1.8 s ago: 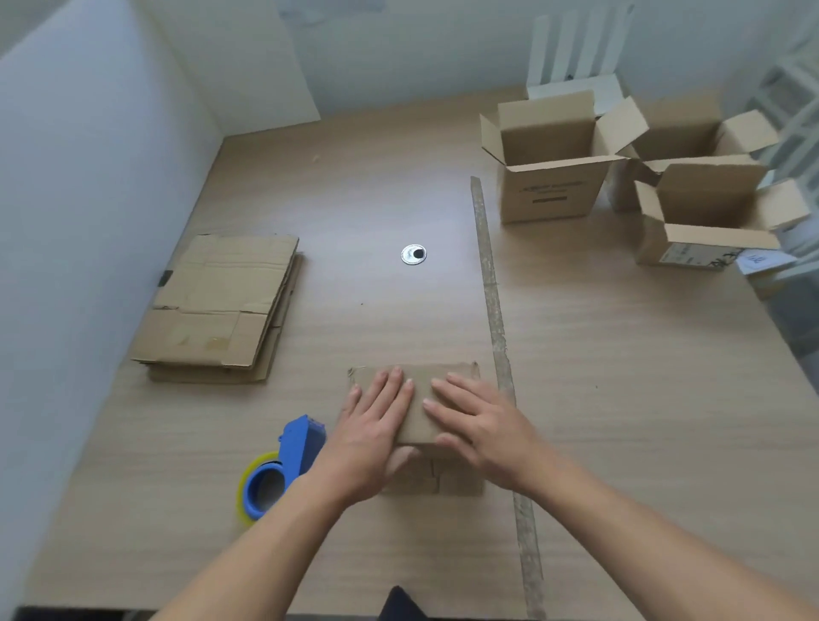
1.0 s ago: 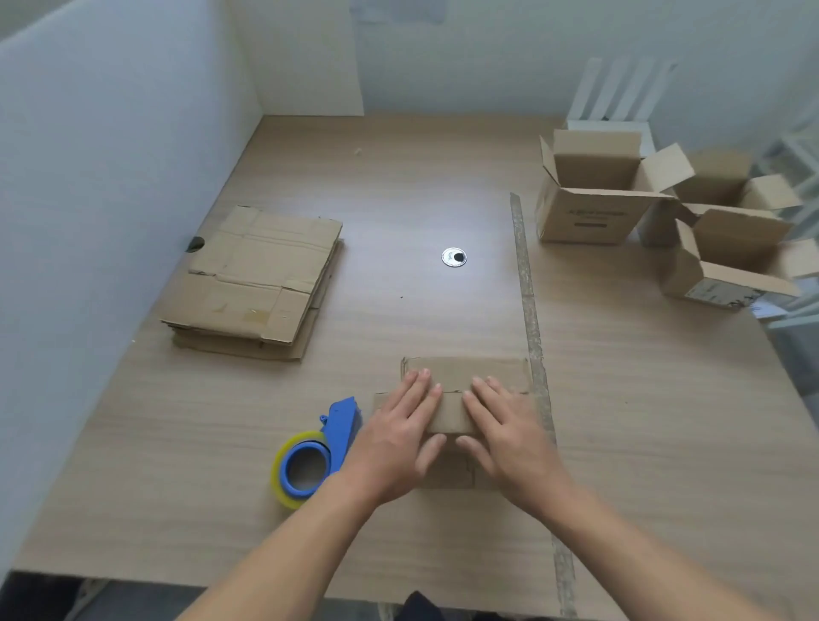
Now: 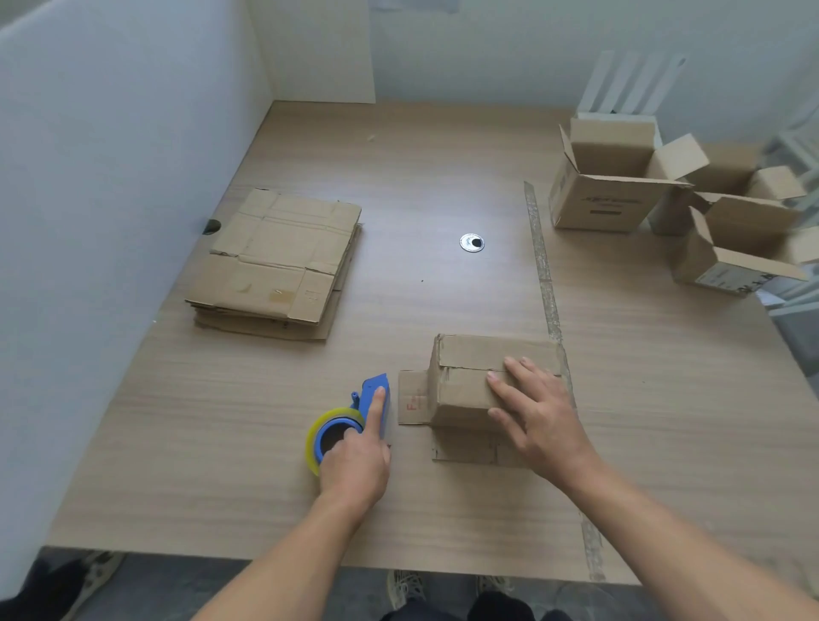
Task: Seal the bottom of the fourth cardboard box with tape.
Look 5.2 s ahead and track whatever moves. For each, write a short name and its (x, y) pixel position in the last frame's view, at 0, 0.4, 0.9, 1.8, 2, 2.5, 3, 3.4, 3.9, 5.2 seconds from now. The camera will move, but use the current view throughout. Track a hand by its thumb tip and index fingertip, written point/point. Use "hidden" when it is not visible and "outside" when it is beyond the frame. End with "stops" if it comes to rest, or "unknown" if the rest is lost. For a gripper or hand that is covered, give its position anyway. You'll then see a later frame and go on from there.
small cardboard box: (486, 388) (487, 387) (490, 392) (504, 404) (504, 404) (504, 404) (504, 404) (504, 404) (520, 402) (477, 433)
blue tape dispenser with yellow roll: (351, 424) (375, 384) (433, 359) (464, 362) (484, 360) (491, 361) (492, 364) (494, 364) (498, 365) (470, 388)
left hand: (384, 433)/(369, 380) (392, 401)/(381, 345) (422, 394)/(454, 332) (451, 393)/(495, 349) (470, 387)/(516, 351) (476, 392)/(522, 360) (480, 398)/(524, 363) (483, 397)/(529, 360) (490, 398)/(535, 358) (488, 370)/(496, 326)
right hand: (493, 406)/(491, 380) (492, 408)/(490, 380) (498, 393)/(491, 366) (520, 353)/(517, 361) (537, 356)/(545, 363) (615, 370)/(624, 388) (592, 367)/(612, 397) (576, 370)/(587, 396) (583, 374)/(578, 385) (536, 367)/(520, 369)

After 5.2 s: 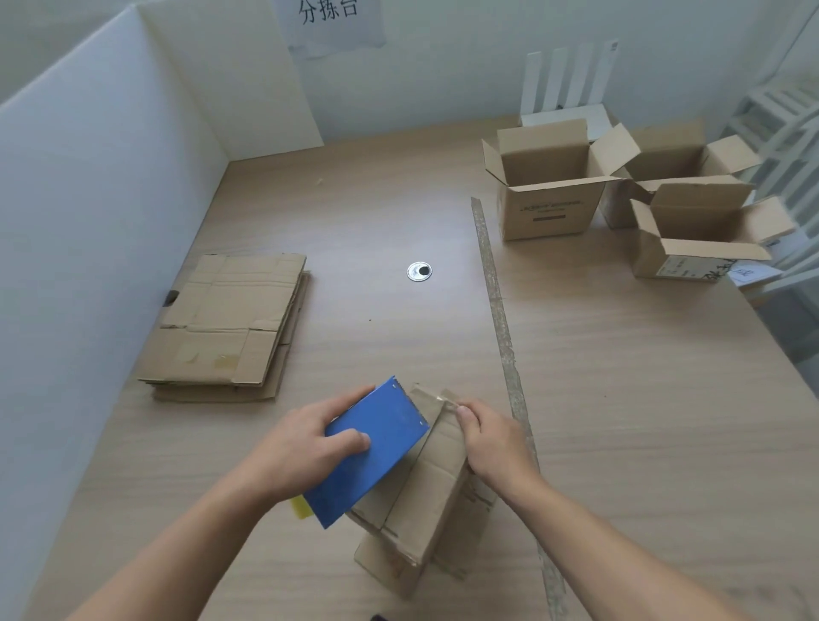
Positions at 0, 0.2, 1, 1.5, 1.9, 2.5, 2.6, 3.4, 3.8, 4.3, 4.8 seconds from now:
small cardboard box: (420, 480) (420, 485) (417, 480) (416, 487) (423, 475) (407, 489) (411, 484) (399, 477) (403, 477) (398, 482) (388, 478)
blue tape dispenser with yellow roll: (363, 452) (360, 470) outside outside (286, 604) (287, 601) (289, 600) outside (291, 607) (316, 603) (269, 565)
left hand: (367, 437)/(384, 383) (364, 450)/(382, 400) outside/(316, 544) outside/(307, 557) (281, 594)/(304, 520) (280, 593)/(305, 518) (279, 596)/(306, 516) outside/(279, 556) (293, 587)/(322, 529) (308, 580)/(323, 514) (267, 555)/(253, 495)
right hand: (462, 406)/(451, 409) (454, 410)/(444, 405) (453, 415)/(449, 436) (423, 421)/(428, 416) (435, 410)/(442, 405) (369, 470)/(381, 424) (368, 489)/(376, 437) (366, 482)/(371, 428) (365, 483)/(371, 429) (362, 484)/(367, 432) (368, 548)/(375, 492)

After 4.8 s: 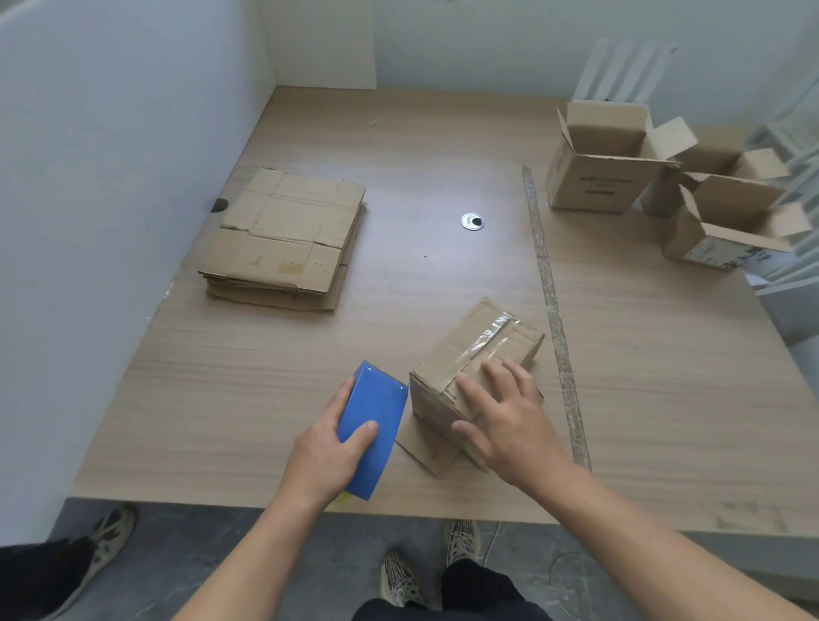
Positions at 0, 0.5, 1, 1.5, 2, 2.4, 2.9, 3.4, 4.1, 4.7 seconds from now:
small cardboard box: (473, 375) (473, 347) (475, 345) (475, 345) (475, 345) (475, 345) (475, 345) (482, 340) (480, 332) (477, 330)
blue tape dispenser with yellow roll: (369, 430) (366, 395) (372, 380) (386, 409) (383, 419) (406, 392) (410, 389) (415, 387) (422, 388) (353, 393)
left hand: (369, 421)/(353, 372) (373, 418)/(367, 356) (382, 428)/(407, 384) (377, 453)/(410, 391) (357, 454)/(399, 382) (409, 389)/(444, 342) (425, 375)/(453, 341) (438, 377)/(462, 346) (440, 377)/(468, 342) (367, 376)/(406, 344)
right hand: (456, 427)/(462, 384) (508, 391)/(477, 355) (464, 360)/(454, 323) (451, 371)/(454, 377) (515, 367)/(522, 375) (518, 378)/(527, 379) (518, 369)/(517, 368) (513, 383)/(519, 389) (496, 371)/(485, 352) (513, 369)/(485, 349)

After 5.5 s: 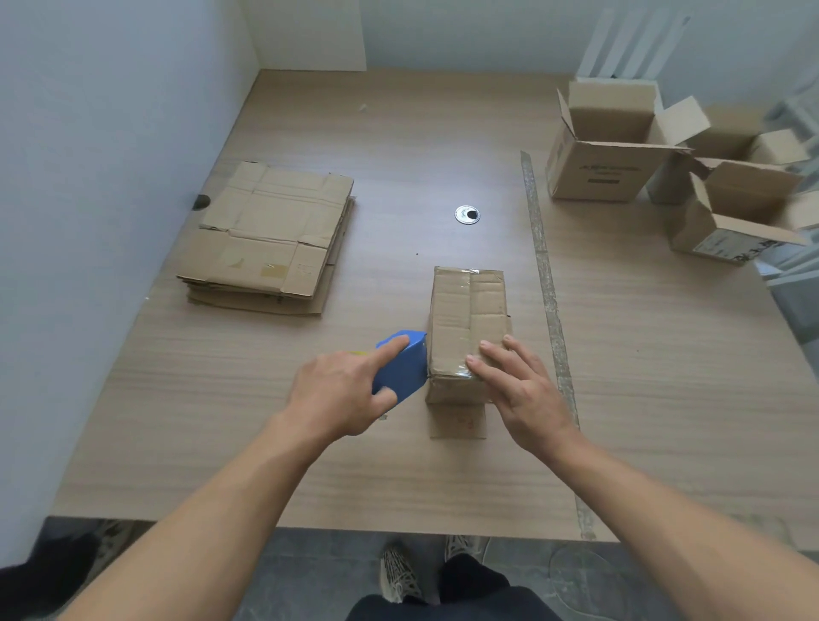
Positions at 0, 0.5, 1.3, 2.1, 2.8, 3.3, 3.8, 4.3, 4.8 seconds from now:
small cardboard box: (466, 338) (453, 340) (461, 334) (484, 309) (508, 316) (514, 331) (524, 331) (519, 323) (533, 325)
blue tape dispenser with yellow roll: (393, 368) (372, 377) (336, 417) stops
left hand: (381, 379)/(403, 326) (364, 391)/(361, 334) (417, 402)/(403, 350) (433, 363)/(416, 331) (458, 346)/(437, 316) (449, 332)/(446, 315) (474, 331)/(439, 303) (468, 323)/(436, 283) (486, 312)/(475, 279)
right hand: (490, 382)/(471, 360) (447, 387)/(449, 345) (491, 381)/(481, 349) (500, 358)/(489, 329) (523, 264)/(530, 239) (531, 281)/(535, 301) (561, 297)/(559, 316) (563, 315)/(578, 287) (555, 318)/(555, 302)

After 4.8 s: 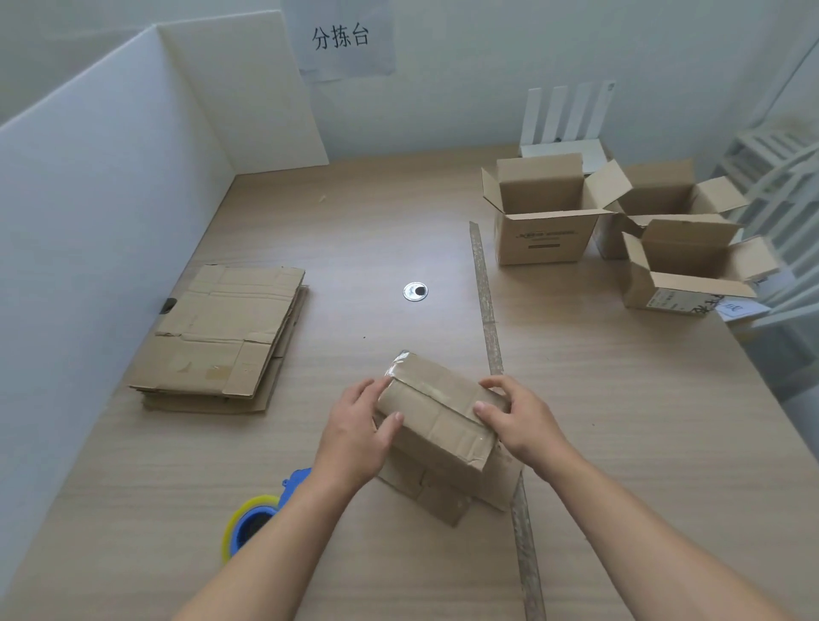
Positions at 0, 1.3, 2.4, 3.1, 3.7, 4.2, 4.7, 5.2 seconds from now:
small cardboard box: (438, 425) (417, 405) stops
blue tape dispenser with yellow roll: (265, 517) (264, 529) (280, 486) (293, 475) (294, 496) (339, 470) (339, 453) (338, 453)
left hand: (397, 411)/(388, 376) (337, 496)/(326, 454) (280, 530)/(281, 483) (281, 534)/(290, 462) (265, 542)/(284, 450) (351, 463)/(370, 401) (357, 446)/(375, 403) (356, 449)/(372, 404)
right hand: (475, 408)/(476, 389) (405, 455)/(406, 419) (334, 448)/(323, 425) (332, 444)/(319, 446) (412, 404)/(419, 411) (471, 435)/(483, 445) (461, 432)/(460, 435) (457, 434)/(456, 460)

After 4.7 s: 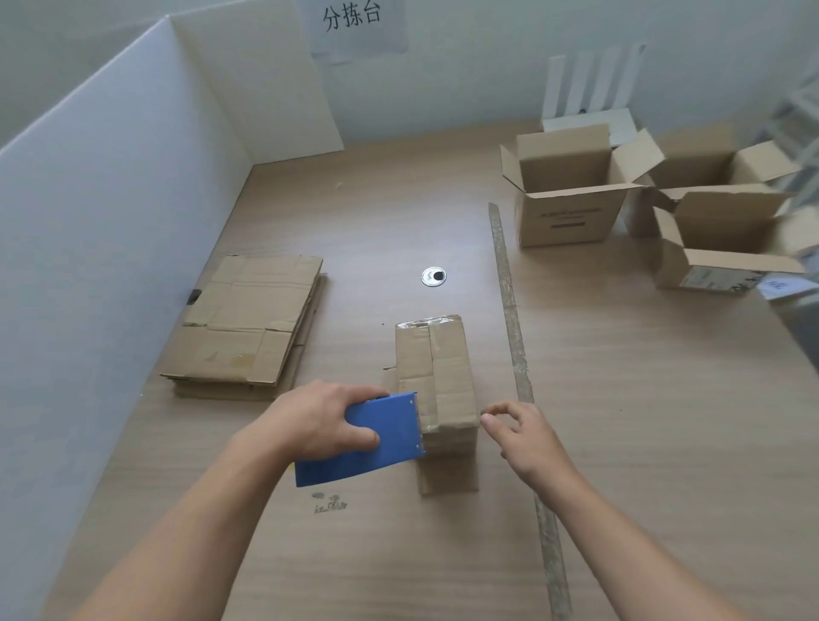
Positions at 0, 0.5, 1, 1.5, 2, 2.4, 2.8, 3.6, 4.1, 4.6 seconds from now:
small cardboard box: (436, 391) (436, 391) (430, 382) (422, 373) (419, 374) (423, 370) (426, 370) (426, 396) (426, 394) (435, 386)
blue tape dispenser with yellow roll: (360, 439) (358, 439) (366, 434) (367, 431) (304, 444) (358, 405) (331, 433) (297, 485) (305, 483) (305, 483)
left hand: (376, 433)/(393, 390) (376, 435)/(390, 391) (382, 429)/(398, 386) (385, 426)/(395, 379) (325, 433)/(333, 382) (359, 406)/(359, 360) (355, 453)/(339, 399) (348, 467)/(341, 444) (421, 456)/(386, 409) (408, 425)/(394, 397)
right hand: (481, 418)/(480, 422) (478, 420)/(477, 446) (470, 419)/(477, 430) (494, 401)/(438, 389) (485, 409)/(430, 391) (475, 402)/(429, 387) (485, 403)/(432, 384) (470, 438)/(436, 418) (459, 438)/(430, 418) (457, 433)/(453, 396)

